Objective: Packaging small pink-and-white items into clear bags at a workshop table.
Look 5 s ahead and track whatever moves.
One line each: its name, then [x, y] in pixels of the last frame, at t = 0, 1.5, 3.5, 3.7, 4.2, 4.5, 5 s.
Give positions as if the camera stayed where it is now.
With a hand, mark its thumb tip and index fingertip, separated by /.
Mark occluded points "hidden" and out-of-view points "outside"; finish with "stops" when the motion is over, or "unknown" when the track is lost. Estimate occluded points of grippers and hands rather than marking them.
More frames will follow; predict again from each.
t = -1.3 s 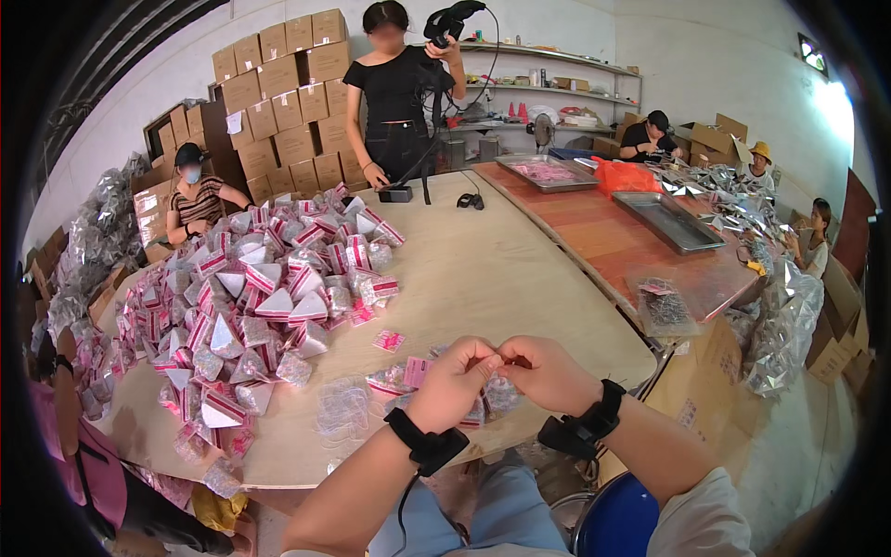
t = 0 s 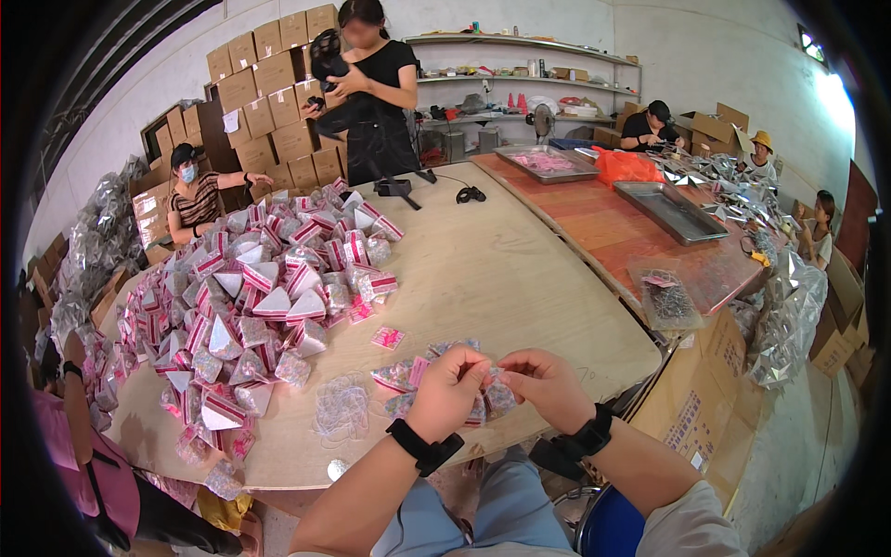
thin white tie string: [496, 369] [484, 383] hidden hidden hidden hidden hidden
left hand: [485, 364]/[487, 367] [479, 372]/[483, 366] [477, 388]/[482, 363] [477, 388]/[481, 363] [475, 389]/[481, 366] [474, 393]/[479, 365] [466, 391]/[468, 360]
right hand: [501, 378]/[497, 369] [492, 390]/[491, 388] [485, 392]/[480, 397] [485, 391]/[479, 397] [485, 389]/[478, 395] [484, 392]/[476, 400] [478, 398]/[465, 393]

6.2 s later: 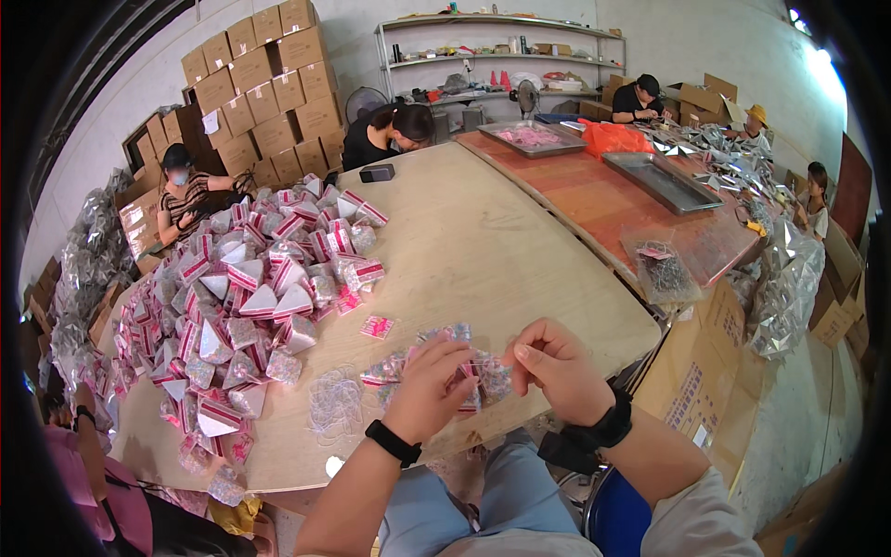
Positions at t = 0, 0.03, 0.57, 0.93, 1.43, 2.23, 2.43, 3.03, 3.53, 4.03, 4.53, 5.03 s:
bunch of pink-and-white packets with pink tags: [443, 368] [443, 367] [446, 376] [446, 419] [457, 344] [414, 362] [413, 363] [463, 332] [460, 364] [470, 364] [472, 358] [475, 355]
thin white tie string: [494, 361] [494, 360] [529, 313] [485, 336] [494, 285] [434, 419] [436, 408] [459, 405] [477, 402] [471, 419] [472, 416] [470, 411]
left hand: [463, 377]/[466, 354] [466, 378]/[471, 355] [409, 338]/[409, 338] [377, 340]/[381, 371] [437, 312]/[422, 247] [357, 392]/[355, 393] [353, 369]/[351, 371] [420, 292]/[415, 294] [425, 403]/[414, 412] [467, 390]/[474, 398] [466, 373]/[477, 379] [475, 379]/[470, 378]
right hand: [520, 347]/[519, 351] [521, 348]/[520, 352] [690, 269]/[687, 282] [655, 309]/[652, 318] [589, 289]/[588, 298] [490, 420]/[490, 420] [478, 417]/[478, 416] [549, 348]/[549, 347] [511, 402]/[511, 402] [480, 438]/[479, 437] [479, 441]/[475, 440] [476, 428]/[475, 427]

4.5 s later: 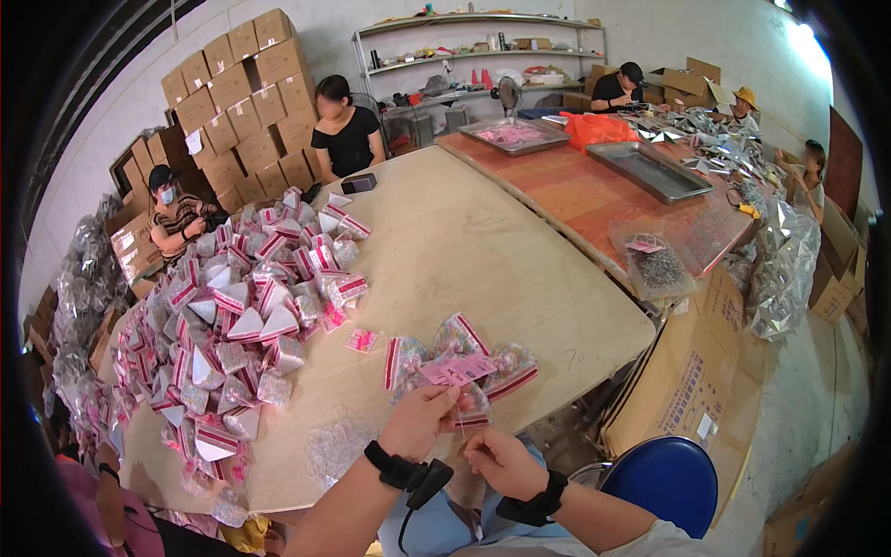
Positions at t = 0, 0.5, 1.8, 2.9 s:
bunch of pink-and-white packets with pink tags: [458, 370] [461, 367] [449, 361] [473, 337]
left hand: [453, 387]/[465, 392] [462, 392]/[457, 391] [463, 481]/[465, 492] [432, 464]/[410, 424]
right hand: [471, 453]/[467, 452] [468, 440]/[467, 439] [456, 393]/[454, 389] [515, 303]/[515, 300]

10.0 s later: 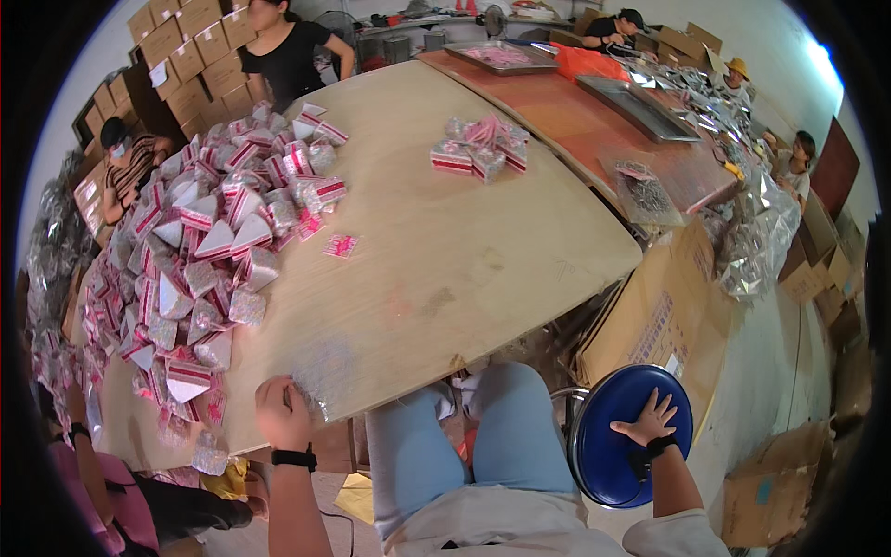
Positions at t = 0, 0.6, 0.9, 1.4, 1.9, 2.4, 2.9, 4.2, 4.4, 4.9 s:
triangular packet with pink stripe and tag: hidden hidden hidden [457, 407] [455, 390] [473, 384] [472, 383] [390, 420] [429, 426] [485, 428]
left hand: [289, 392]/[288, 385] [296, 387]/[295, 385] [298, 384]/[299, 384] [299, 380]/[299, 384] [296, 382]/[297, 381] [294, 392]/[295, 390] [296, 394]/[293, 389] [386, 464]/[356, 422] [427, 470]/[409, 421] [453, 479]/[443, 448]
right hand: [610, 429]/[661, 391] [485, 403]/[488, 388] [458, 426]/[462, 412] [455, 406]/[462, 400] [450, 417]/[453, 411] [471, 392]/[469, 393] [470, 391]/[468, 394] [446, 430]/[433, 415] [451, 439]/[434, 417] [443, 458]/[432, 451]

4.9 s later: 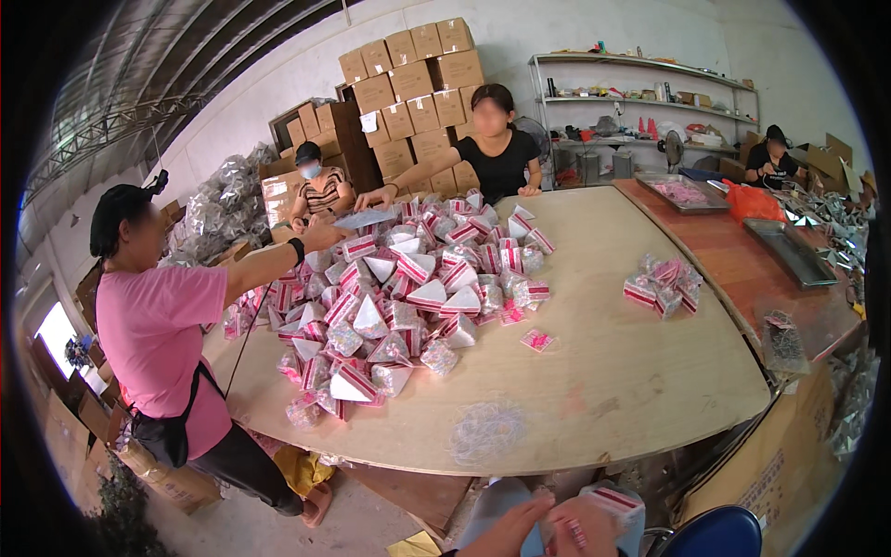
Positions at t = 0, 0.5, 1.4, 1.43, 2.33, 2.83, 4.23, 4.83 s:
triangular packet with pink stripe and tag: [607, 507] [641, 466] [692, 384] [706, 386] [591, 346] [600, 366] [558, 387] [541, 381]
triangular packet with pink stripe and tag: [439, 358] [439, 358] [439, 358] [439, 358] [439, 358] [439, 358] [522, 380] [536, 390]
left hand: [551, 550]/[558, 521] [555, 550]/[565, 533] [428, 452]/[418, 426] [423, 449]/[411, 423] [427, 435]/[417, 421] [453, 371]/[437, 346] [493, 384]/[535, 360] [506, 419]/[558, 416]
right hand: [561, 523]/[557, 514] [566, 532]/[561, 518] [704, 358]/[699, 350] [692, 343]/[689, 333] [614, 322]/[614, 318] [632, 324]/[627, 324] [571, 367]/[542, 378] [573, 377]/[538, 369]

